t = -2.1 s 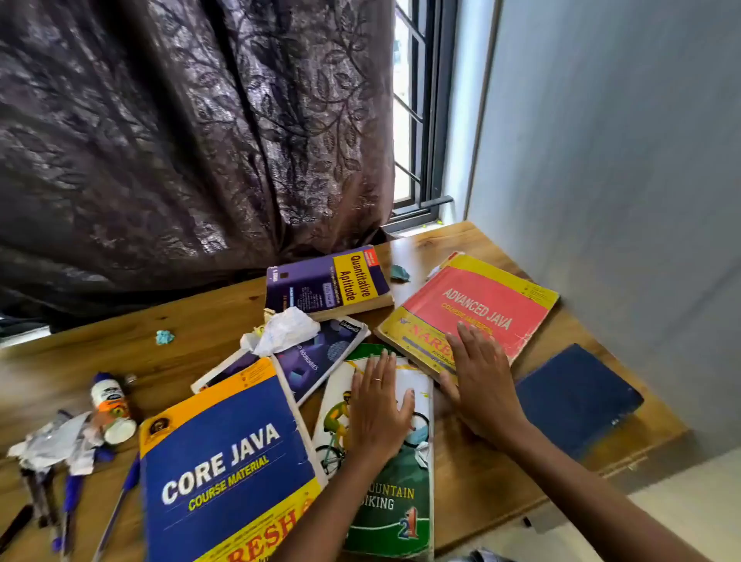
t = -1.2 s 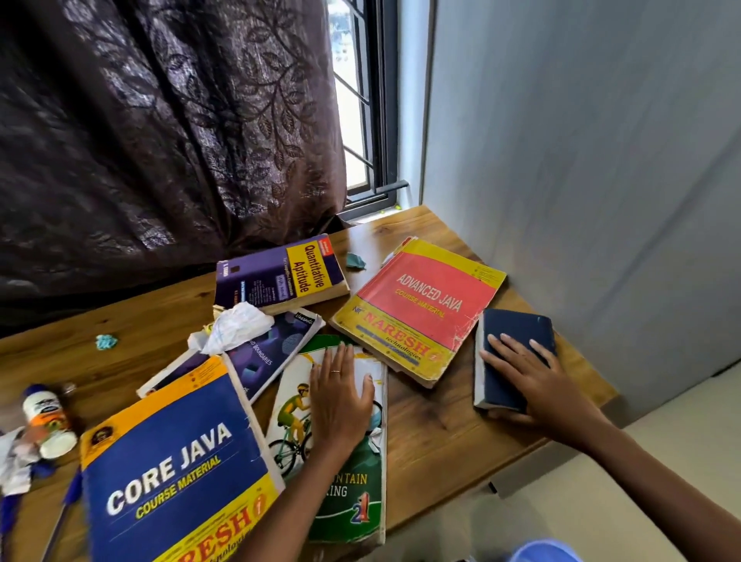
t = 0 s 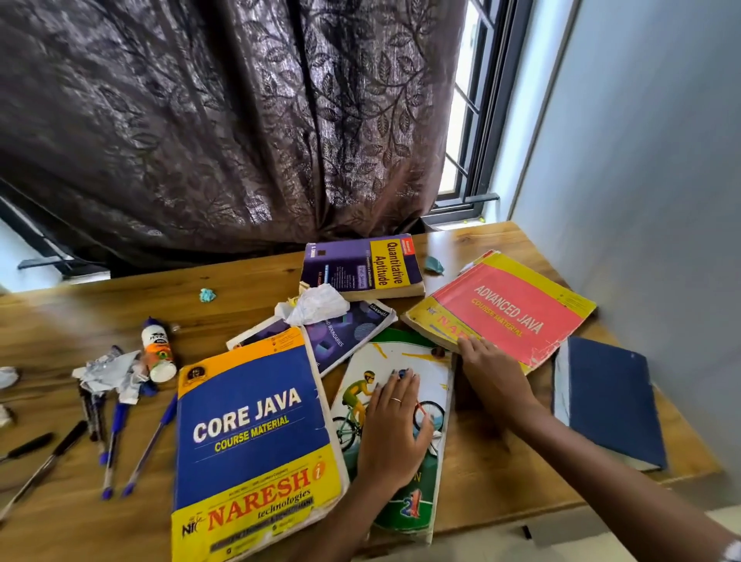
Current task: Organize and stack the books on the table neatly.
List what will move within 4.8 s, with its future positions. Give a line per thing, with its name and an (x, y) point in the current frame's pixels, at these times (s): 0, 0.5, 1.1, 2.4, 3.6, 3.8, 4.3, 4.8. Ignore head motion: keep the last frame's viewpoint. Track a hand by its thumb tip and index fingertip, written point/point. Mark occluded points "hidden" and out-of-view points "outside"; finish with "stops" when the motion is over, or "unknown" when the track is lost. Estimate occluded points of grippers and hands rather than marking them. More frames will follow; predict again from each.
red and yellow Advanced Java book: (501, 311) (458, 372) (461, 411) (450, 403) (450, 403) (450, 403) hidden hidden
blue and yellow Core Java book: (255, 440) (255, 440) (255, 440) (254, 436) (399, 381) (463, 403) (466, 411) (460, 414)
left hand: (429, 417)/(419, 379) (346, 353)/(371, 362) (388, 409)/(387, 402) (207, 469)/(180, 477) (344, 385)/(334, 372) (402, 408)/(398, 393) (415, 435)/(396, 403) (439, 405)/(417, 352)
right hand: (484, 378)/(477, 355) (481, 502)/(449, 423) (509, 512)/(476, 485) (305, 421)/(306, 410) (444, 369)/(457, 362) (510, 383)/(516, 377) (509, 387)/(520, 377) (457, 383)/(466, 350)

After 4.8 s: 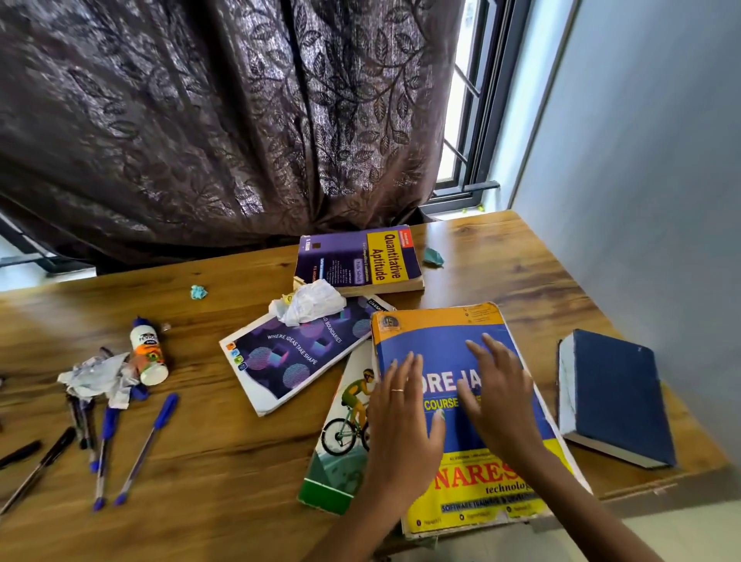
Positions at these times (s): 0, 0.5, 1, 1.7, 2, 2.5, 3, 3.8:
blue and yellow Core Java book: (465, 415) (464, 397) stops
purple Quantitative Aptitude book: (359, 261) (359, 261) (356, 258) (354, 260) (349, 257) (349, 242) (416, 225) (474, 420)
left hand: (444, 407)/(420, 351) (442, 395)/(414, 354) (444, 393)/(415, 351) (445, 397)/(417, 357) (447, 398)/(418, 357) (450, 399)/(423, 358) (437, 386)/(417, 350) (390, 373)/(381, 355)
right hand: (461, 381)/(470, 347) (416, 290)/(420, 275) (393, 278)/(408, 272) (391, 281)/(409, 275) (385, 284)/(394, 279) (380, 246)/(388, 243) (444, 145)/(457, 136) (480, 317)/(474, 318)

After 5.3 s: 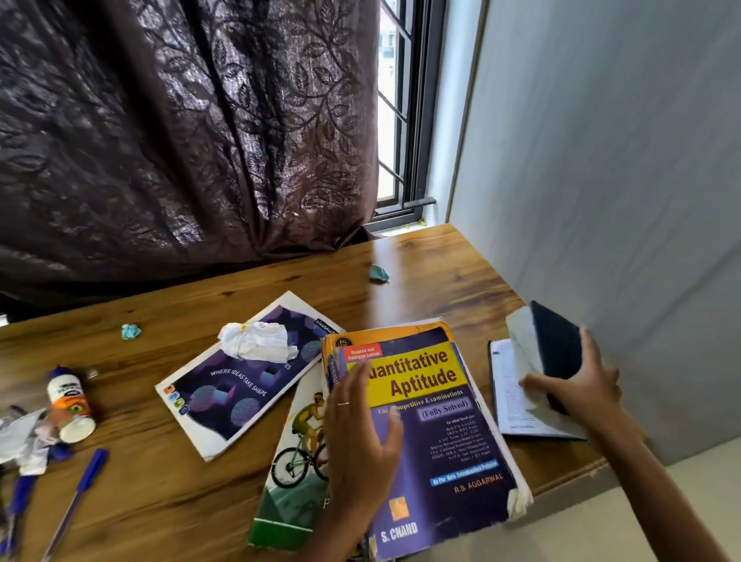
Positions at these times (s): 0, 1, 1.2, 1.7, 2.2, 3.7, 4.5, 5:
small dark blue book: (549, 365) (225, 465) (225, 475) (213, 462) (242, 458) stops
red and yellow Advanced Java book: hidden hidden hidden hidden hidden (421, 499) (431, 453) (462, 463)
blue and yellow Core Java book: (382, 333) (382, 333) (382, 333) (382, 333) (382, 333) (434, 316) (518, 258) (494, 285)
purple Quantitative Aptitude book: (428, 435) (428, 435) (428, 435) (428, 435) (428, 435) (480, 418) (539, 398) (537, 397)
left hand: (393, 406)/(368, 358) (241, 437)/(240, 434) (234, 449)/(231, 464) (305, 457)/(305, 439) (336, 443)/(322, 400) (405, 426)/(397, 391) (439, 372)/(445, 364) (462, 363)/(480, 381)
right hand: (521, 378)/(585, 325) (227, 524)/(259, 394) (248, 513)/(256, 421) (308, 481)/(293, 426) (346, 467)/(325, 417) (483, 384)/(483, 375) (574, 374)/(574, 339) (557, 355)/(562, 343)

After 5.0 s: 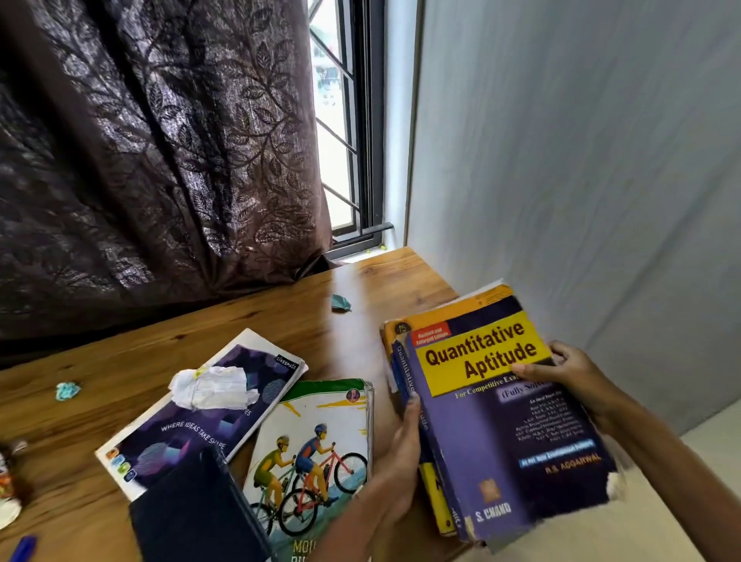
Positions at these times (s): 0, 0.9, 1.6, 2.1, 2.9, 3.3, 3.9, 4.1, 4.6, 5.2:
small dark blue book: (197, 516) (197, 516) (154, 545) outside outside outside outside outside outside outside
red and yellow Advanced Java book: (435, 496) (455, 495) stops
blue and yellow Core Java book: (449, 309) (431, 336) stops
green Mountain Biking notebook: (310, 475) (310, 475) (310, 475) (310, 475) (310, 475) (310, 475) (310, 475) (310, 475) outside (423, 531)
purple and white Classmate notebook: (203, 415) (203, 415) (203, 415) (203, 415) (203, 415) (202, 421) (270, 439) (290, 476) (338, 473) (348, 459)
crumpled white paper: (213, 388) (213, 388) (213, 388) (213, 388) (166, 385) (106, 397) stops
left hand: (425, 392)/(446, 406) (343, 437)/(344, 422) (234, 531)/(162, 492) outside/(70, 551) (164, 390)/(165, 372) (169, 397)/(152, 396) (238, 429)/(232, 418) (249, 469)/(241, 443) (297, 502)/(283, 465) outside
right hand: (514, 375)/(519, 361) (407, 383)/(402, 374) (319, 494)/(323, 430) (317, 495)/(322, 432) (318, 478)/(336, 460) (321, 479)/(341, 457) (326, 466)/(333, 456) (362, 468)/(359, 435) (354, 445)/(357, 397) (306, 480)/(286, 465)

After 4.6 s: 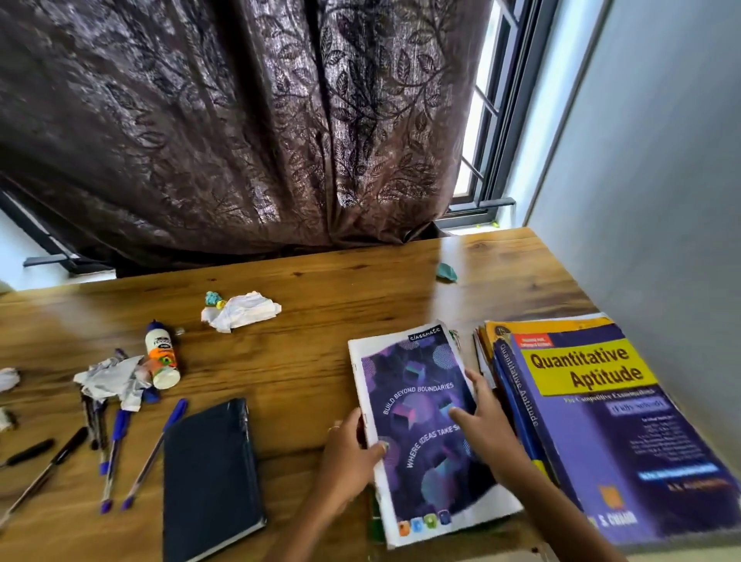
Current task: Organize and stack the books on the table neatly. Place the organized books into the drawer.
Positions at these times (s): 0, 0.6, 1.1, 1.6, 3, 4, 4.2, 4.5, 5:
small dark blue book: (212, 479) (209, 473) (264, 465) (302, 473) (330, 467) (434, 399) stops
green Mountain Biking notebook: (380, 521) (506, 512) stops
wooden desk drawer: hidden hidden hidden hidden hidden hidden hidden (477, 537) (444, 536)
left hand: (388, 444)/(377, 407) (249, 449)/(197, 432) (285, 455)/(222, 442) (303, 448)/(267, 429) (318, 454)/(295, 426) (437, 480)/(415, 423) (434, 480)/(413, 424) (436, 496)/(405, 434) (434, 554)/(398, 478)
right hand: (448, 411)/(457, 367) (401, 427)/(387, 408) (309, 496)/(309, 473) (316, 480)/(330, 485) (331, 485)/(344, 440) outside outside outside/(511, 560) outside

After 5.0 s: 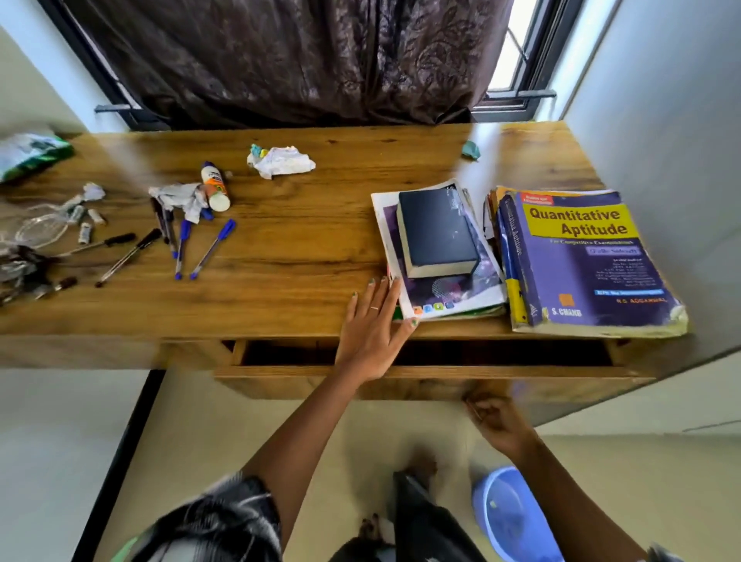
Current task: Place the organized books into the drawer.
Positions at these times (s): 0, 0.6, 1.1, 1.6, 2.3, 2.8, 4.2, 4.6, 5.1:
small dark blue book: (437, 231) (437, 231) (437, 231) (436, 229) (422, 286) (422, 361) (439, 432) (445, 458) (450, 492)
green Mountain Biking notebook: (463, 314) (463, 314) (463, 314) (463, 314) (462, 385) (436, 468) (420, 304) (426, 324) (414, 332)
purple and white Classmate notebook: (438, 253) (438, 253) (438, 253) (435, 255) (428, 314) (424, 372) (441, 386) (447, 402) (449, 418)
wooden desk drawer: (428, 369) (422, 418) (441, 435) stops
left hand: (416, 317)/(397, 276) (400, 399)/(379, 351) (399, 421)/(387, 383) (406, 276)/(381, 263) (404, 302)/(383, 321) (422, 402)/(389, 373) (454, 448)/(396, 386) (459, 477)/(403, 409) (463, 481)/(412, 440)
right hand: (475, 409)/(479, 399) (591, 511)/(595, 499) (507, 407)/(499, 393) (446, 233)/(473, 222) (412, 282)/(468, 272) (434, 378)/(470, 355) (458, 461)/(478, 388) (468, 498)/(486, 420) (468, 500)/(485, 442)

